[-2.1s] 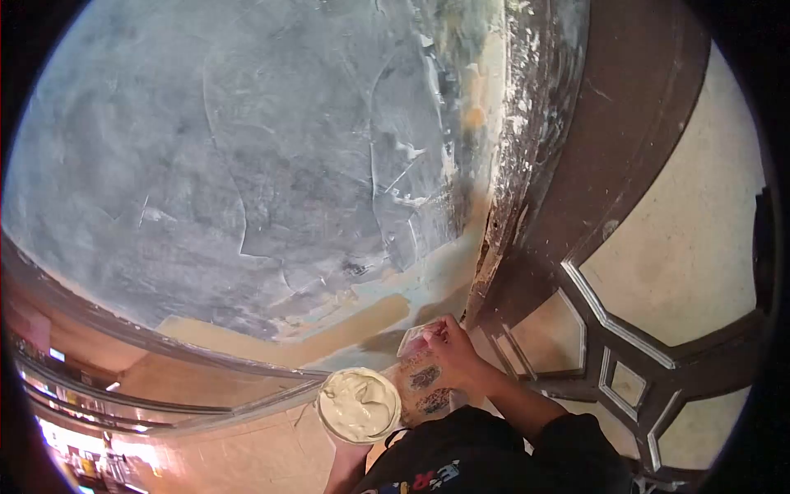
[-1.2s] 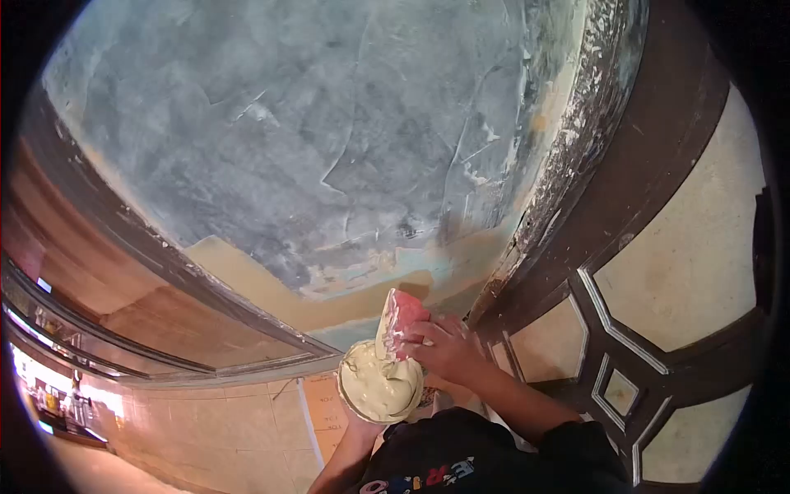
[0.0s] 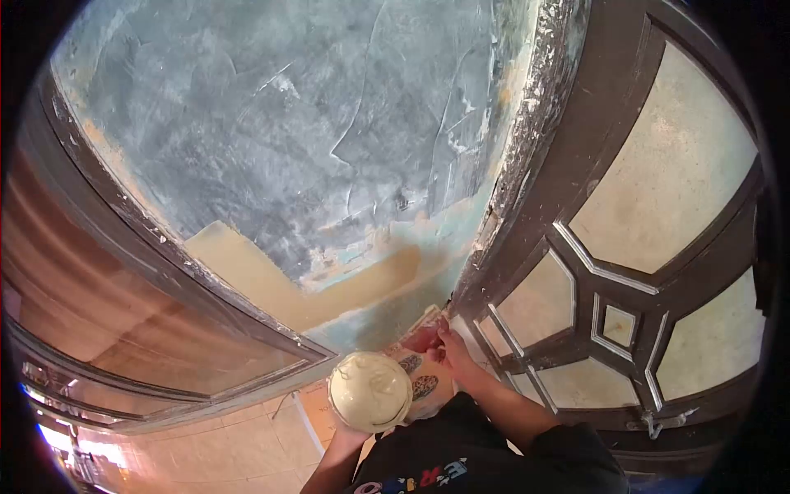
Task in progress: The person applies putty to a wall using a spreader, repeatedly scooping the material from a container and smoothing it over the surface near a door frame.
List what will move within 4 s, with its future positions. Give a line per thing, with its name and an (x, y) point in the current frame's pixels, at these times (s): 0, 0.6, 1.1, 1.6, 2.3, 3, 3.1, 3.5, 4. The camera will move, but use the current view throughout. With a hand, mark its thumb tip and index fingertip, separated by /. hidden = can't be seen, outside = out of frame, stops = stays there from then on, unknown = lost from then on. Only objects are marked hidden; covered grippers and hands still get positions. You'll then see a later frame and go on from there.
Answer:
round putty container: (369, 393) (372, 398) (371, 392) (375, 387) (384, 389) (384, 404) (383, 406) (372, 418) (362, 427)
pink plastic putty spreader: (422, 331) (409, 297) (409, 290) (412, 289) (416, 305) (400, 291) (400, 287) (390, 278) (398, 300)
left hand: (381, 406)/(367, 368) (387, 406)/(356, 383) (356, 397)/(349, 376) (343, 391)/(357, 369) (353, 397)/(366, 371) (352, 412)/(364, 388) (353, 412)/(365, 388) (345, 431)/(352, 406) (331, 434)/(345, 410)
right hand: (441, 329)/(435, 329) (419, 289)/(418, 295) (420, 280)/(421, 285) (422, 282)/(420, 285) (426, 298)/(422, 307) (412, 286)/(410, 287) (409, 283)/(409, 285) (404, 278)/(401, 277) (410, 297)/(406, 298)

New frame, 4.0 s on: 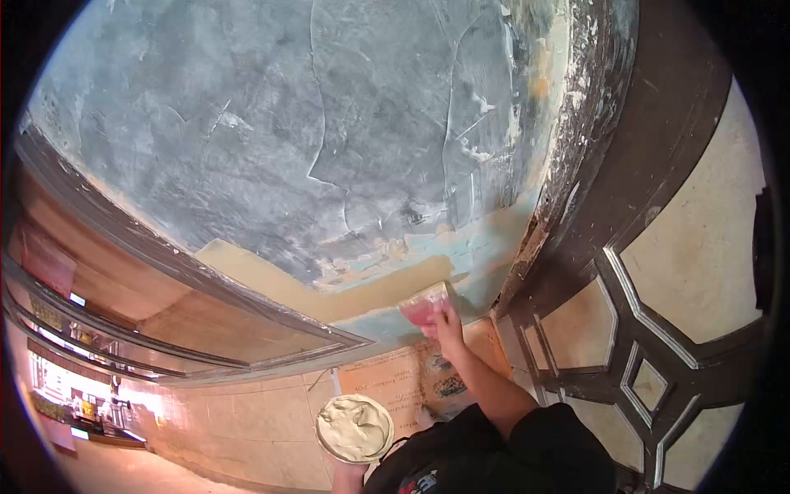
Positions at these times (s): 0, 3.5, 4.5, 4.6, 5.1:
round putty container: (354, 429) (380, 412) (386, 414) (386, 414) (388, 393)
pink plastic putty spreader: (425, 306) (444, 291) (468, 295) (473, 308) (433, 324)
left hand: (323, 429)/(343, 409) (344, 414)/(365, 393) (351, 419)/(371, 397) (352, 417)/(373, 394) (354, 391)/(376, 366)
right hand: (437, 306)/(435, 304) (457, 288)/(454, 290) (473, 288)/(473, 291) (478, 305)/(479, 308) (457, 333)/(457, 318)

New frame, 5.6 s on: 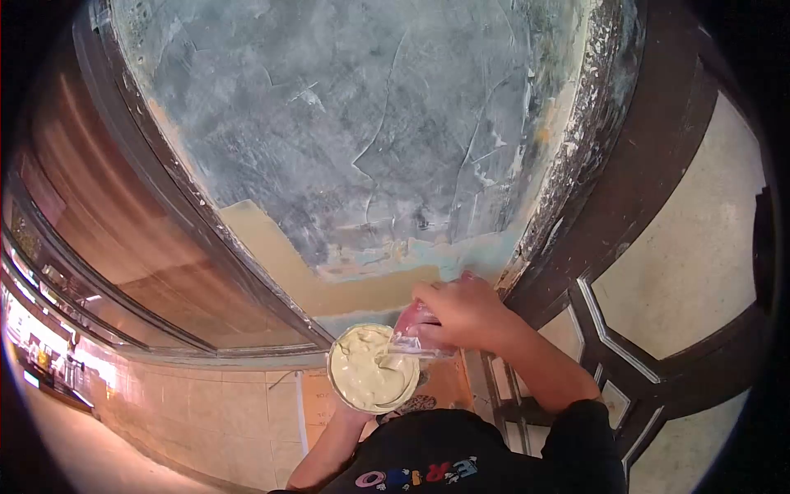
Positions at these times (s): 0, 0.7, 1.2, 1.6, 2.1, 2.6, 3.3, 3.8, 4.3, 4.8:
round putty container: (373, 368) (368, 372) (372, 381) (359, 396) (369, 386) (370, 386) (367, 391) (365, 392) (357, 399) (344, 402)
pink plastic putty spreader: (417, 331) (409, 318) (456, 361) (439, 307) (446, 315) (456, 319) (456, 315) (439, 314) (431, 311) (428, 355)
left hand: (335, 356)/(376, 338) (341, 359)/(371, 343) (353, 383)/(367, 362) (334, 397)/(349, 378) (344, 387)/(359, 367) (343, 386)/(356, 367) (335, 389)/(355, 370) (335, 388)/(354, 371) (329, 397)/(345, 378) (317, 399)/(331, 380)
right hand: (420, 331)/(429, 304) (415, 317)/(425, 301) (464, 354)/(464, 358) (447, 305)/(447, 306) (453, 310)/(451, 316) (461, 316)/(458, 319) (466, 312)/(462, 315) (446, 312)/(443, 317) (439, 310)/(449, 308) (439, 354)/(442, 352)

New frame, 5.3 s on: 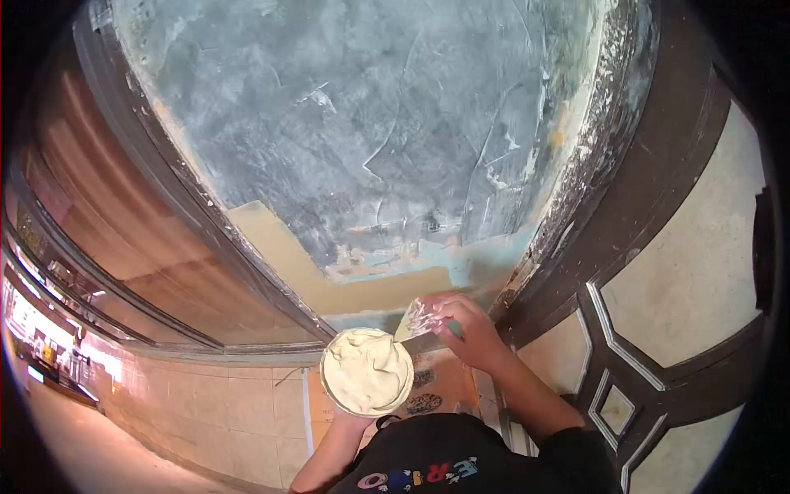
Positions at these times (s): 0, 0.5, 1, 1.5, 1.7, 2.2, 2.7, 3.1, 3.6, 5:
round putty container: (367, 372) (363, 376) (364, 375) (390, 380) (392, 379) (381, 386) (386, 383) (386, 383) (390, 387) (399, 376)
pink plastic putty spreader: (420, 319) (395, 300) (384, 302) (391, 330) (413, 322) (468, 347) (468, 310) (467, 307) (476, 306) (454, 324)
left hand: (335, 360)/(368, 340) (336, 362)/(369, 344) (329, 365)/(365, 344) (346, 359)/(389, 346) (351, 361)/(391, 348) (348, 378)/(374, 365) (355, 379)/(377, 363) (352, 375)/(376, 360) (358, 375)/(382, 362) (369, 363)/(399, 347)
right hand: (438, 326)/(441, 313) (420, 328)/(413, 322) (407, 338)/(403, 338) (409, 341)/(410, 332) (428, 325)/(433, 314) (480, 337)/(477, 340) (477, 304)/(474, 311) (478, 303)/(476, 308) (488, 303)/(483, 307) (474, 319)/(479, 310)

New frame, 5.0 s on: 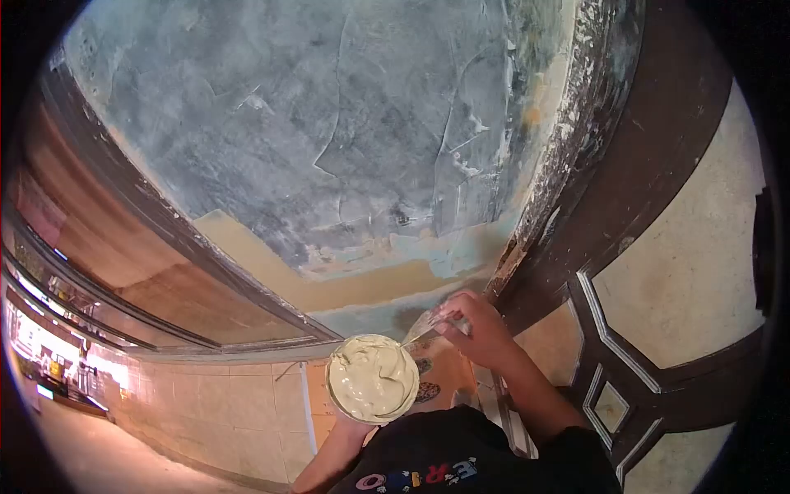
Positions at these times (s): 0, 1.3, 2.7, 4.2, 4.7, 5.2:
pink plastic putty spreader: (423, 325) (439, 322) (470, 276) (456, 337) (464, 302) (448, 317)
right hand: (446, 319)/(450, 310) (456, 315)/(451, 316) (486, 273)/(478, 276) (467, 328)/(465, 331) (467, 298)/(468, 300) (462, 321)/(463, 316)

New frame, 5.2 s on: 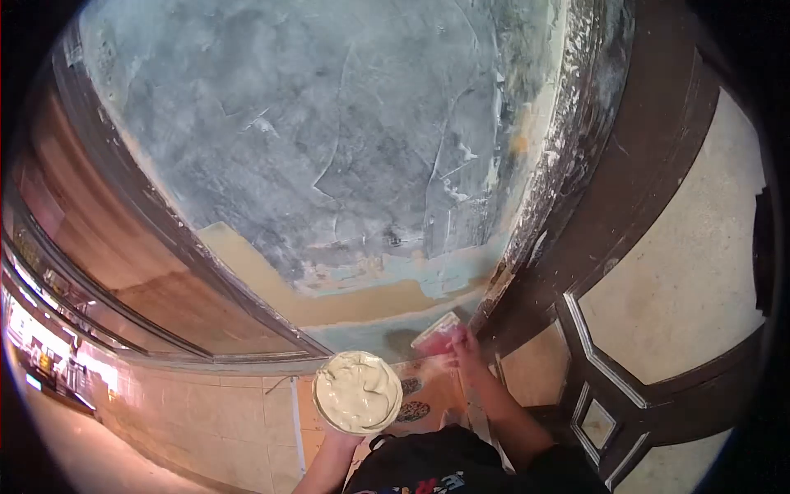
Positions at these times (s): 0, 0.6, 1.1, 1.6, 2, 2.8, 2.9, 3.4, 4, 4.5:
round putty container: (358, 393) (328, 389) (321, 397) (331, 392) (332, 386) (340, 385) (340, 387) (343, 388) (335, 383) (319, 373)
pink plastic putty spreader: (437, 336) (382, 334) (334, 334) (345, 323) (338, 327) (330, 324) (327, 323) (336, 326) (333, 331) (336, 339)
left hand: (329, 385)/(352, 364) (293, 380)/(324, 357) (277, 380)/(323, 358) (287, 377)/(332, 359) (291, 367)/(333, 352) (299, 363)/(339, 348) (299, 364)/(339, 349) (294, 365)/(337, 350) (299, 363)/(337, 346) (294, 358)/(323, 339)
right hand: (451, 340)/(452, 335) (409, 360)/(401, 349) (364, 370)/(354, 372) (374, 366)/(363, 359) (366, 364)/(359, 366) (353, 356)/(345, 359) (350, 356)/(341, 358) (365, 356)/(353, 357) (368, 373)/(364, 373) (366, 379)/(355, 380)

